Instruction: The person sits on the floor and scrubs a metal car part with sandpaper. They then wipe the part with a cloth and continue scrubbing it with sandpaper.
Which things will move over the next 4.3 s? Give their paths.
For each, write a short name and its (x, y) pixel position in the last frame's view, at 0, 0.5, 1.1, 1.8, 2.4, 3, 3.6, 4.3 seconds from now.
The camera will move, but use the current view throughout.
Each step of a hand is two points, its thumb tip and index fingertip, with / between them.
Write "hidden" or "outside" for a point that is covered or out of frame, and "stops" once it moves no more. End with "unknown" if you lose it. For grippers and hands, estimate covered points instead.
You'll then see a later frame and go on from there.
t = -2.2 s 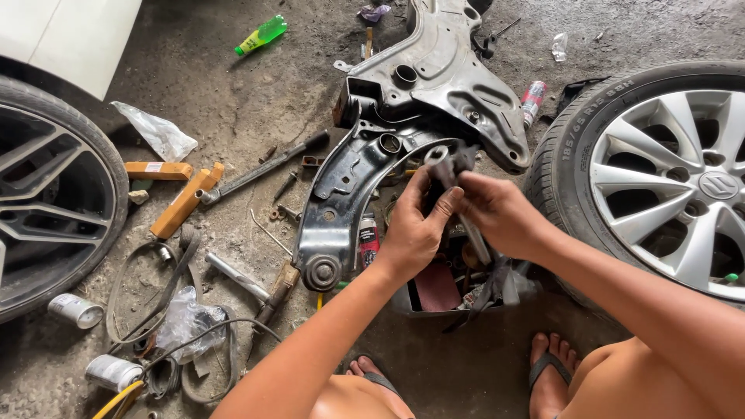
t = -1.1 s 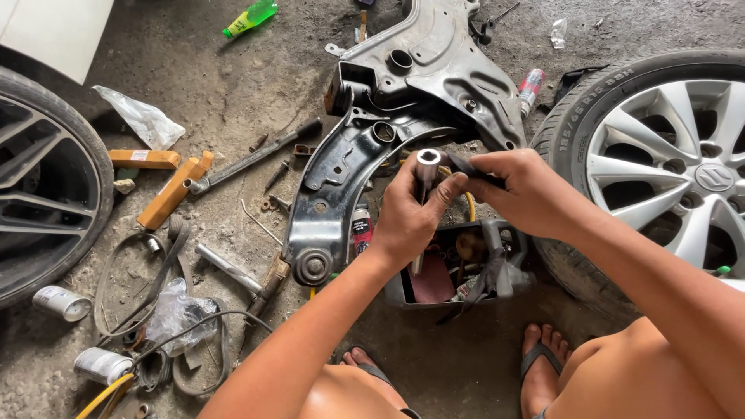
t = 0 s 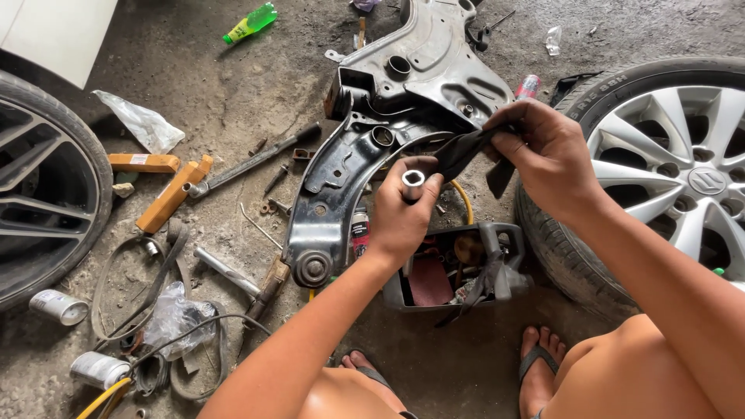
long chrome socket wrench: (413, 190) (409, 193) (441, 202) (441, 209) (442, 208) (409, 236) (411, 229) (443, 205)
dark piece of sandpaper: (475, 149) (445, 173) (484, 181) (481, 197) (483, 195) (496, 224) (478, 207) (493, 175)
left hand: (438, 181)/(437, 169) (439, 175)/(437, 175) (456, 203)/(457, 185) (457, 212)/(450, 192) (450, 213)/(447, 185) (450, 221)/(451, 199) (443, 220)/(446, 191) (446, 207)/(454, 175)
right hand: (493, 134)/(486, 124) (457, 168)/(448, 164) (458, 189)/(448, 181) (466, 209)/(446, 195) (469, 218)/(455, 181) (476, 209)/(477, 224) (469, 208)/(471, 209) (481, 173)/(489, 190)

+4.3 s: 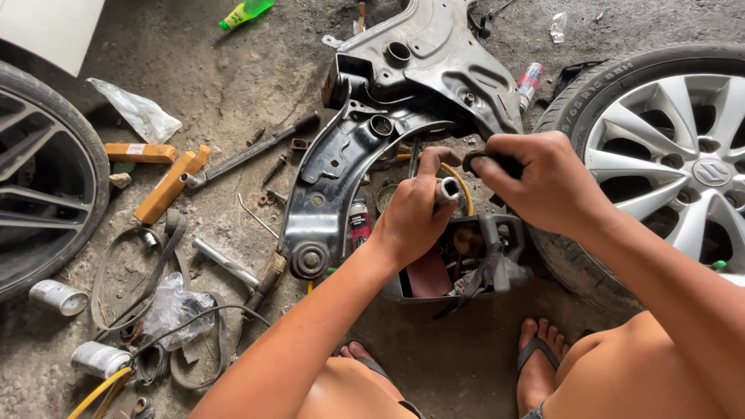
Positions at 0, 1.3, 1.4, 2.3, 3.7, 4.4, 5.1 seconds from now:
long chrome socket wrench: (442, 196) (434, 203) (442, 203) (442, 193) (431, 187) (476, 161) (476, 124)
dark piece of sandpaper: (494, 164) (471, 143) (472, 148) (492, 137) (432, 158) (486, 130) (468, 148)
left hand: (445, 198)/(453, 165) (438, 167)/(466, 181) (444, 175)/(465, 175) (455, 176)/(460, 151) (432, 166)/(438, 148) (474, 177)/(470, 173) (463, 172)/(474, 188)
right hand: (481, 163)/(490, 179) (458, 145)/(459, 119) (459, 147)/(450, 134) (478, 139)/(478, 117) (445, 155)/(440, 147) (503, 84)/(480, 108) (467, 114)/(462, 128)

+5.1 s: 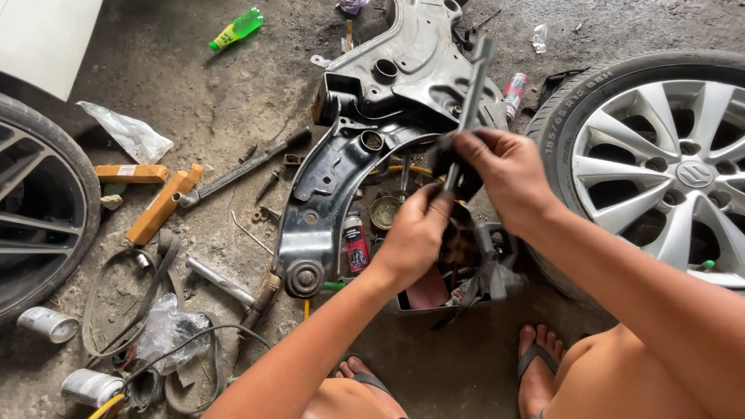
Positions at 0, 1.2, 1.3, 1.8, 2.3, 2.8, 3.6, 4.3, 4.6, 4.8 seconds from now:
long chrome socket wrench: (463, 140) (472, 172) (474, 169) (462, 167) (452, 154) (452, 176) (441, 174) (458, 202) (455, 206) (445, 214)
dark piece of sandpaper: (456, 163) (481, 133) (478, 136) (456, 149) (437, 175) (461, 157) (443, 181) (450, 202) (436, 201) (435, 211)
left hand: (452, 186)/(463, 201) (450, 194)/(469, 225) (452, 193)/(474, 224) (451, 198)/(453, 201) (433, 181)/(451, 214) (442, 183)/(461, 214) (436, 176)/(449, 215) (415, 167)/(420, 166) (418, 162)/(429, 154) (402, 158)/(415, 150)
right hand: (454, 131)/(449, 143) (493, 94)/(477, 116) (490, 99)/(470, 123) (456, 121)/(452, 129) (442, 149)/(441, 160) (465, 123)/(458, 141) (433, 164)/(431, 153) (448, 165)/(447, 201) (429, 182)/(430, 201) (422, 199)/(420, 204)

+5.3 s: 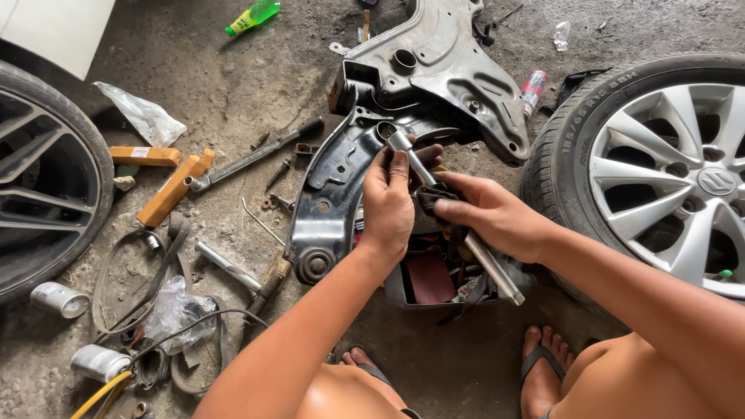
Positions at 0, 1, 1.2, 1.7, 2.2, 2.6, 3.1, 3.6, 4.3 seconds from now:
long chrome socket wrench: (454, 214) (477, 207) (471, 204) (478, 210) (487, 181) (477, 170) (484, 167) (479, 147) (494, 123)
dark piece of sandpaper: (438, 203) (459, 191) (452, 188) (458, 192) (479, 160) (483, 169) (491, 146) (479, 181) (479, 186)
left hand: (400, 151)/(414, 137) (427, 156)/(448, 142) (424, 154)/(448, 139) (434, 161)/(453, 145) (450, 176)/(486, 192) (469, 188)/(479, 212) (475, 192)/(489, 212) (452, 181)/(470, 206) (457, 179)/(476, 199)
right hand: (433, 199)/(418, 184) (468, 159)/(459, 193) (438, 179)/(437, 178) (445, 175)/(446, 193) (501, 119)/(475, 131) (484, 129)/(470, 134) (492, 110)/(475, 142) (465, 158)/(468, 136) (465, 159)/(476, 127)

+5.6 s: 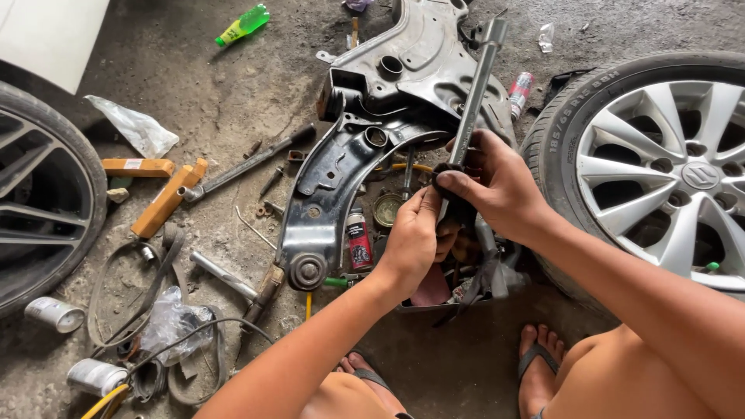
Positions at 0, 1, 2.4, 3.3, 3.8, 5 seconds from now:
long chrome socket wrench: (467, 126) (472, 117) (477, 115) (481, 142) (474, 151) (466, 143)
dark piece of sandpaper: (454, 196) (457, 189) (470, 165) (477, 172) (482, 158) (459, 178)
left hand: (435, 185)/(460, 199) (447, 183)/(460, 205) (450, 190)/(466, 212) (456, 200)/(473, 209) (452, 193)/(469, 207) (442, 170)/(466, 185)
right hand: (443, 174)/(453, 146) (443, 167)/(453, 139) (455, 138)/(458, 134) (456, 166)/(470, 130) (475, 117)/(470, 131) (447, 173)/(454, 139)

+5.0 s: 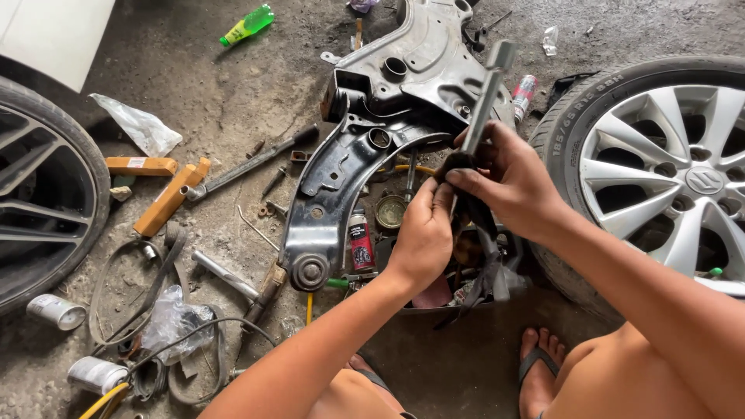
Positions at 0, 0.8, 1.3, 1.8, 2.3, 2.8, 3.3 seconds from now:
long chrome socket wrench: (470, 145) (455, 222) (439, 224) stops
dark piece of sandpaper: (463, 180) (473, 171) (488, 192) (471, 195) (465, 192) (471, 190) (462, 195)
left hand: (446, 172)/(470, 187) (463, 188)/(466, 235) (447, 182)/(465, 217) (456, 189)/(466, 212) (445, 186)/(460, 201) (443, 186)/(460, 204) (453, 197)/(461, 208)
right hand: (451, 175)/(458, 141) (467, 151)/(467, 129) (465, 174)/(465, 130) (456, 168)/(461, 147) (458, 172)/(453, 129) (462, 176)/(457, 130) (453, 180)/(443, 144)

